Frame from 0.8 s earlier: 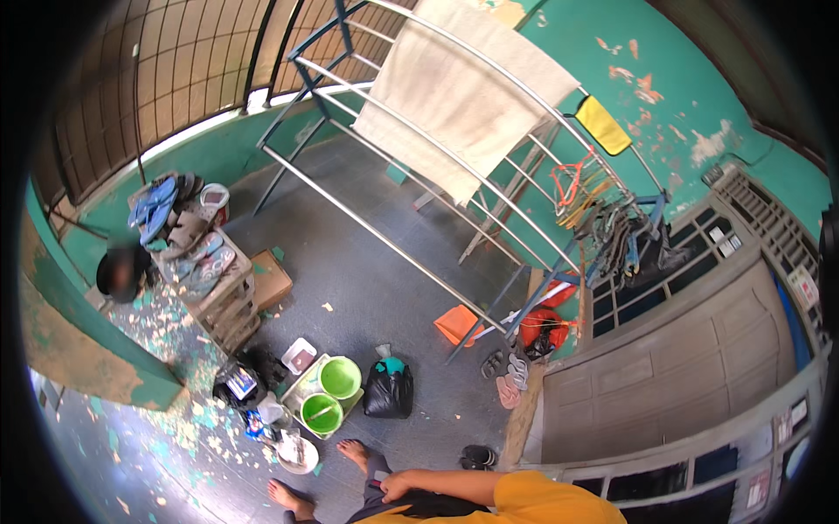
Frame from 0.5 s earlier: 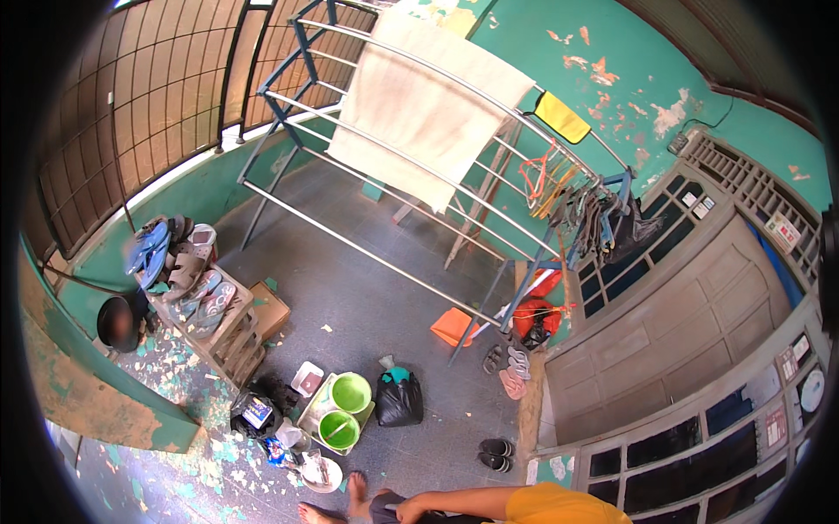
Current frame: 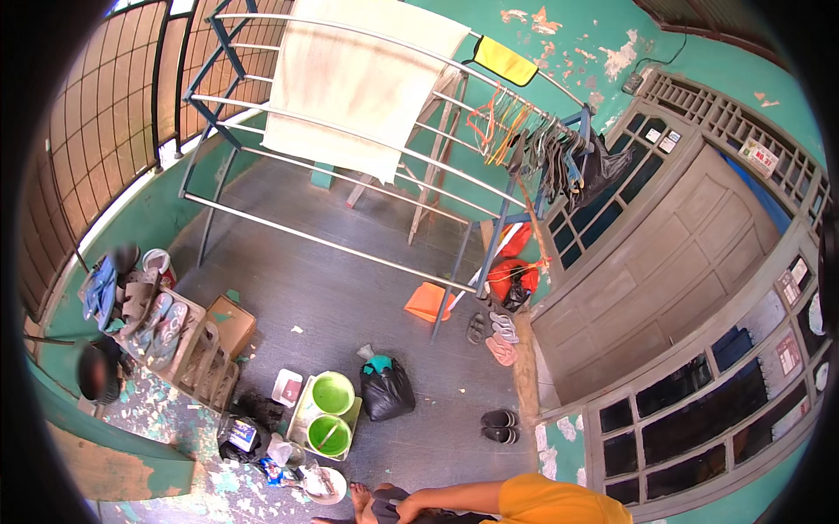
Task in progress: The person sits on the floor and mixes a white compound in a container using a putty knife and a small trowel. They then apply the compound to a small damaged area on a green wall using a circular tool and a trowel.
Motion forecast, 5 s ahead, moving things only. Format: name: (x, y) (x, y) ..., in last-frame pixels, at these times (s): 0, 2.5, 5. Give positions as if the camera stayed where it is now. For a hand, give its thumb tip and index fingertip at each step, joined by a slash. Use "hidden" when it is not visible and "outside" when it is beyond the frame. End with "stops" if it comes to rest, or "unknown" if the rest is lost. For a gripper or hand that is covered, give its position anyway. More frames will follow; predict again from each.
right hand: (391, 520)/(405, 515) (324, 481)/(328, 481) (282, 490)/(275, 478)

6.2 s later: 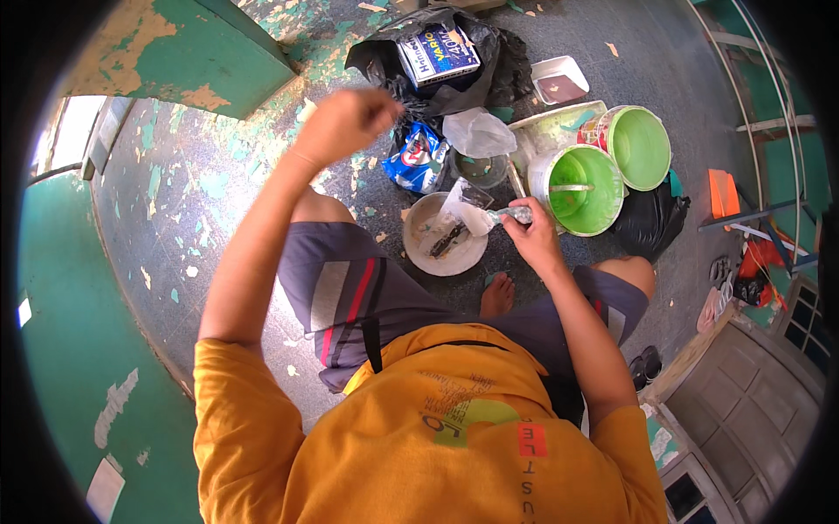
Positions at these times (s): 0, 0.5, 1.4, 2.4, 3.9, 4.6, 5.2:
putty knife with white-coated blade: (493, 217) (501, 221) (507, 249) (480, 225) (422, 174) (429, 168) (419, 182)
rectangular metal trowel: (456, 217) (450, 222) (401, 204) (408, 190) (403, 200) (418, 214) (413, 230)
left hand: (396, 111)/(393, 107) (455, 187)/(444, 173) (366, 164)/(371, 163) (375, 169)/(380, 163) (382, 260)/(388, 225) (404, 213)/(415, 210) (408, 227)/(412, 225)
right hand: (504, 217)/(513, 206) (513, 224)/(521, 215) (550, 272)/(539, 259) (508, 255)/(510, 240) (396, 210)/(421, 191) (416, 219)/(453, 194) (412, 219)/(438, 212)

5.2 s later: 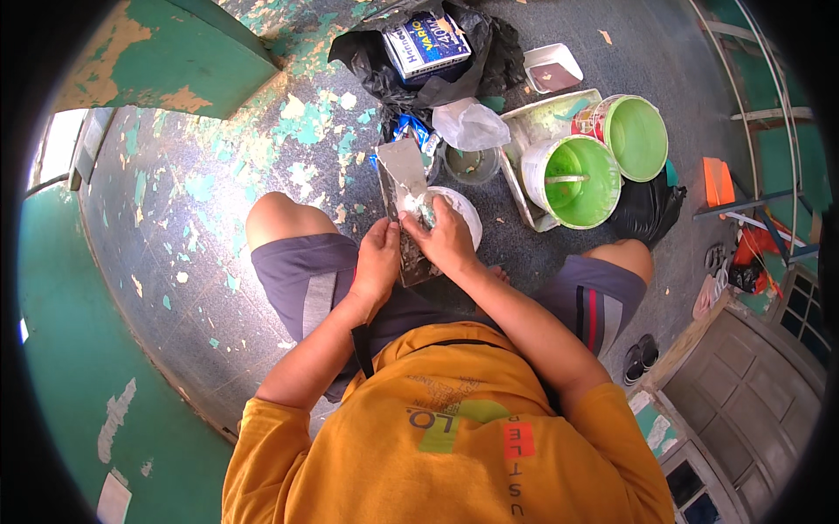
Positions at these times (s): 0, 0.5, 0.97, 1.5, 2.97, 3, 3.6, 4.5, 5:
putty knife with white-coated blade: (408, 177) (431, 161) (503, 139) (565, 153) (471, 205) (476, 202) (491, 182) (483, 178) (478, 176)
rectangular metal trowel: (404, 229) (396, 220) (389, 216) (438, 213) (424, 248) stops
clear plastic container: (469, 162) (474, 158) (472, 168) (512, 166) (447, 160) (446, 159) (399, 159) (383, 152) (344, 150)
left hand: (398, 224)/(402, 221) (381, 218)/(394, 219) (376, 216)/(388, 213) (420, 223)/(420, 221) (415, 157)/(412, 161) (415, 156)/(411, 160) (342, 158)/(366, 158) (402, 156)/(343, 139) (286, 212)/(258, 212)
right hand: (402, 216)/(429, 206) (457, 190)/(462, 176) (492, 174)/(502, 169) (536, 181)/(550, 184) (505, 233)/(514, 215) (506, 233)/(519, 214) (492, 201)/(510, 196) (418, 175)/(410, 135) (378, 140)/(369, 136)

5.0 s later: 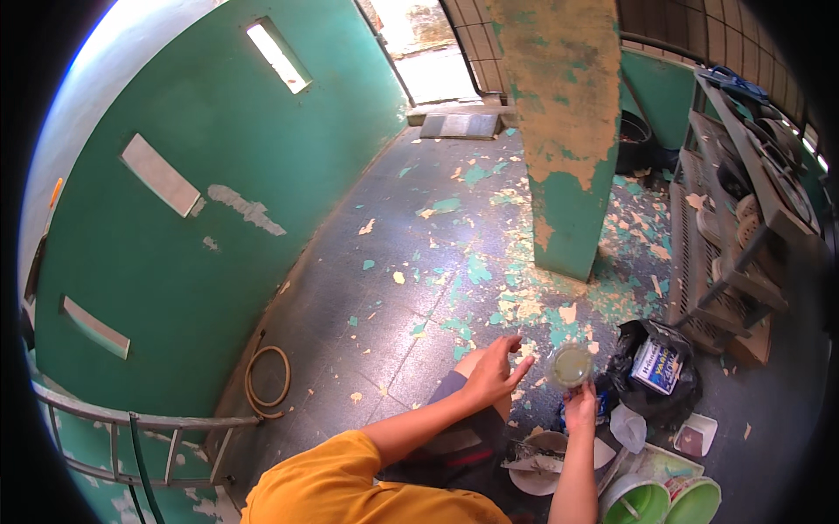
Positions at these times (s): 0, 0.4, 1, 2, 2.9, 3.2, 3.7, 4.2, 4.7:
clear plastic container: (570, 364) (536, 371) (544, 392) (271, 300) (187, 348) (165, 360) (150, 391) (162, 412) (182, 431)
left hand: (531, 360)/(519, 339) (524, 374)/(520, 358) (471, 407)/(465, 410) (242, 305)/(273, 323) (179, 359)/(198, 370) (161, 369)/(173, 378) (151, 398)/(156, 401) (160, 417)/(170, 424) (177, 433)/(189, 439)
right hand: (586, 379)/(585, 372) (559, 377)/(553, 378) (571, 382)/(574, 380) (358, 260)/(380, 264) (250, 243)/(261, 244) (199, 249)/(206, 250) (165, 291)/(168, 293) (139, 342)/(145, 343) (157, 410)/(159, 409)

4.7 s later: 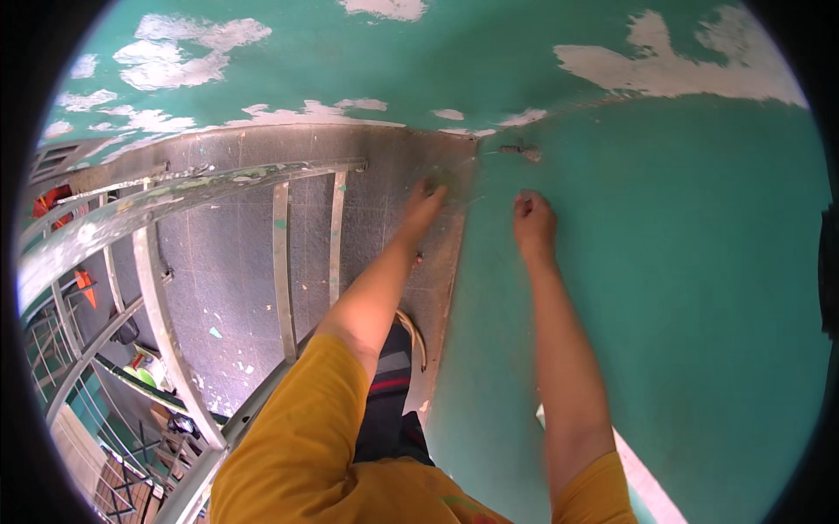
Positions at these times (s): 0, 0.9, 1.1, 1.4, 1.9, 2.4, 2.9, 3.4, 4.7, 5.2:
clear plastic container: (446, 191) (484, 162) (485, 162) (483, 161) (483, 161) (491, 164) (479, 159) (490, 154) stops
left hand: (444, 187)/(433, 178) (471, 163)/(464, 153) (476, 163)/(467, 152) (476, 166)/(464, 151) (473, 166)/(463, 154) (478, 169)/(470, 159) (470, 163)/(461, 154) (479, 158)/(471, 148) stops
right hand: (518, 198)/(522, 196) (523, 148)/(529, 149) (522, 138)/(533, 150) (518, 139)/(530, 155) (516, 131)/(536, 145) (515, 131)/(536, 144) (523, 146)/(535, 142) (524, 147)/(530, 140) (523, 150)/(524, 144) (521, 150)/(523, 144)

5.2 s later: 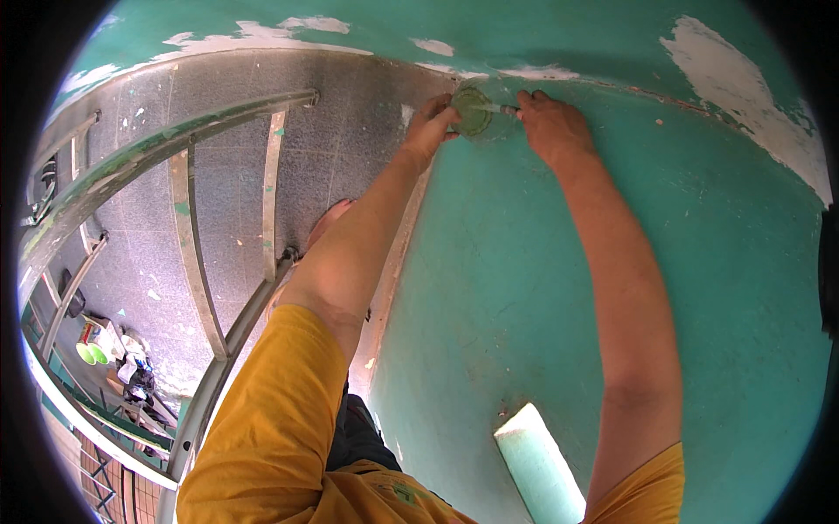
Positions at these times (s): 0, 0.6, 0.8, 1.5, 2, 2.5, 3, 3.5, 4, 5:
right hand: (523, 113)/(526, 105) (523, 110)/(525, 100) (523, 110)/(529, 104) (526, 98)/(544, 109) (524, 102)/(543, 113) stops

